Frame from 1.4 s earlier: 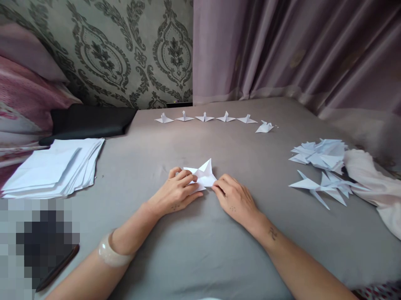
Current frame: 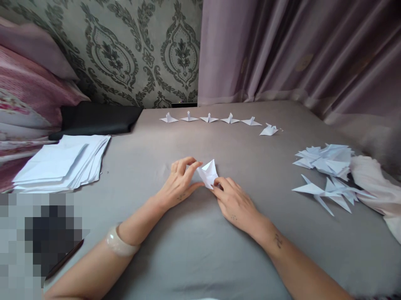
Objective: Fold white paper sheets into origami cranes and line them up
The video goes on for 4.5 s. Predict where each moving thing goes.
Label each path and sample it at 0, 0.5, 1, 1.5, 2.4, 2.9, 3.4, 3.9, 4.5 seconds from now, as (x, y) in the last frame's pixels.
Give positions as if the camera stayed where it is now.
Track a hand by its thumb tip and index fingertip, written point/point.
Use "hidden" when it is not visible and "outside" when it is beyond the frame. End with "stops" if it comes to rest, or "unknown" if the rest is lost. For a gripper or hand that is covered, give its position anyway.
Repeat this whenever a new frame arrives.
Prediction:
partly folded white paper crane: (208, 174) (211, 174) (210, 175) (199, 172) (192, 174) (200, 173) stops
left hand: (202, 183)/(202, 165) (196, 181)/(212, 173) (201, 181)/(211, 177) (184, 168)/(187, 167) (182, 173)/(184, 168) (190, 183)/(195, 177) (192, 183)/(193, 176) (187, 185)/(193, 176) (187, 183)/(193, 175)
right hand: (221, 195)/(207, 190) (223, 195)/(214, 198) (220, 192)/(209, 192) (214, 179)/(218, 164) (200, 181)/(203, 171) (213, 179)/(208, 175) (211, 181)/(209, 175) (215, 184)/(207, 175) (214, 182)/(205, 174)

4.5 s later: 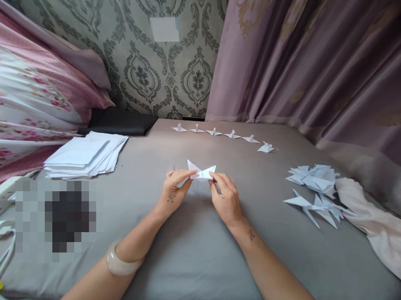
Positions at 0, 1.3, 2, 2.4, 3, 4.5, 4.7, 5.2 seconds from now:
partly folded white paper crane: (202, 172) (204, 177) (199, 185) (202, 188) (198, 183) (204, 182) stops
left hand: (192, 179)/(198, 173) (199, 183)/(201, 181) (198, 182)/(196, 182) (200, 183)/(198, 183) (196, 178)/(192, 179) (201, 182)/(201, 185) (199, 184)/(201, 180) (195, 185)/(199, 184)
right hand: (214, 182)/(207, 173) (207, 183)/(204, 178) (206, 184)/(207, 178) (206, 185)/(206, 186) (204, 188)/(202, 182) (208, 182)/(208, 183) (206, 186)/(205, 186) (207, 187)/(206, 180)

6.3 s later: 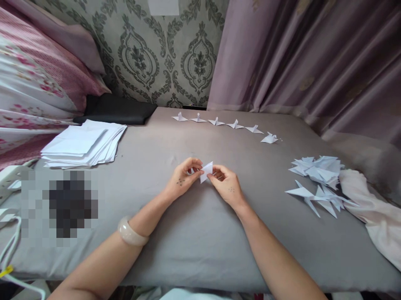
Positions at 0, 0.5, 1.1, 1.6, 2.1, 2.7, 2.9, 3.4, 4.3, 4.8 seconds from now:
partly folded white paper crane: (206, 172) (204, 179) (204, 178) (204, 175) (208, 171) (209, 174) (206, 175) (206, 175) (208, 183) (207, 184)
left hand: (203, 172)/(202, 168) (195, 181)/(202, 178) (200, 175)/(200, 173) (203, 172)/(200, 173) (206, 172)/(203, 170) (204, 175)/(206, 171) (205, 175)/(204, 172) (207, 175)/(205, 166) (212, 181)/(208, 183) (210, 183)/(206, 182)
right hand: (209, 175)/(209, 169) (214, 184)/(206, 181) (209, 176)/(209, 178) (210, 174)/(210, 169) (210, 171)/(209, 172) (213, 172)/(208, 173) (210, 173)/(208, 174) (207, 177)/(205, 174) (210, 171)/(208, 174) (207, 177)/(206, 177)

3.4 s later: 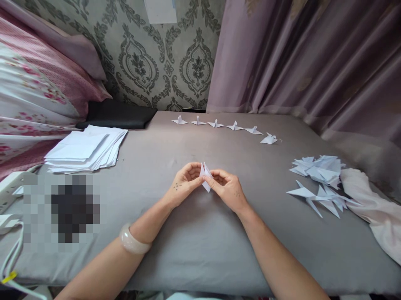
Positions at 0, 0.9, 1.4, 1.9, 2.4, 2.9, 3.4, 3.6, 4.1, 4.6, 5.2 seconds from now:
partly folded white paper crane: (206, 177) (208, 185) (207, 186) (207, 187) (204, 178) (204, 176) (204, 176) (204, 177) (204, 176) (206, 172) (206, 164)
left hand: (206, 177)/(204, 169) (212, 182)/(208, 185) (210, 185)/(206, 184) (209, 184)/(205, 185) (204, 177)/(203, 173) (199, 177)/(202, 173) (201, 175)/(202, 176) (200, 173)/(200, 175) (201, 174)/(200, 173) (205, 171)/(202, 170) (205, 170)/(204, 168)
right hand: (207, 179)/(205, 176) (210, 173)/(207, 176) (206, 179)/(206, 179) (207, 175)/(204, 178) (208, 176)/(207, 172) (209, 177)/(204, 176) (210, 176)/(207, 177) (210, 175)/(208, 176) (210, 174)/(210, 174) (209, 172)/(209, 169) (209, 170)/(210, 168)

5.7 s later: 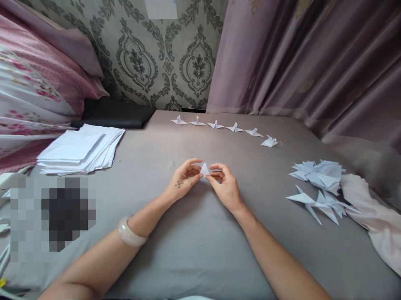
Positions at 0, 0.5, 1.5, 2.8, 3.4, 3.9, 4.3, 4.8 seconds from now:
partly folded white paper crane: (205, 170) (203, 174) (202, 176) (205, 179) (204, 180) (205, 181) (206, 181) (198, 173)
left hand: (204, 176)/(202, 163) (199, 178)/(202, 171) (199, 175)/(202, 175) (207, 177)/(207, 178) (206, 178)/(209, 179) (207, 178)/(209, 180) (207, 179)/(209, 182) (190, 174)/(198, 160)
right hand: (208, 176)/(211, 168) (207, 179)/(203, 177) (208, 181)/(203, 178) (213, 180)/(209, 178) (208, 175)/(208, 179) (208, 177)/(209, 180) (211, 178)/(214, 180) (213, 176)/(215, 181)

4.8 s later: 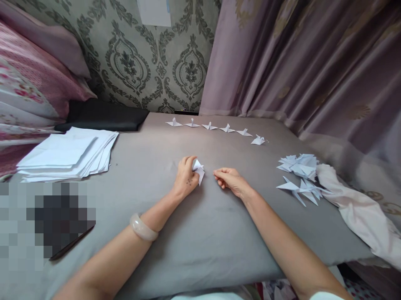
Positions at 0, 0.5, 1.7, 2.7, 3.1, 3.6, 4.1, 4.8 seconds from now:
partly folded white paper crane: (199, 171) (201, 175) (205, 174) stops
left hand: (191, 172)/(198, 159) (189, 171)/(202, 166) (200, 176)/(202, 168) (205, 174)/(207, 174) (207, 174)/(209, 174) (207, 173)/(209, 174) (209, 176)/(206, 175) (205, 175)/(202, 177)
right hand: (213, 173)/(215, 177) (211, 177)/(215, 181) (208, 173)/(205, 174) (208, 171)/(208, 176) (209, 171)/(212, 176) (210, 173)/(208, 169) (210, 175)/(209, 176) (209, 175)/(207, 175)

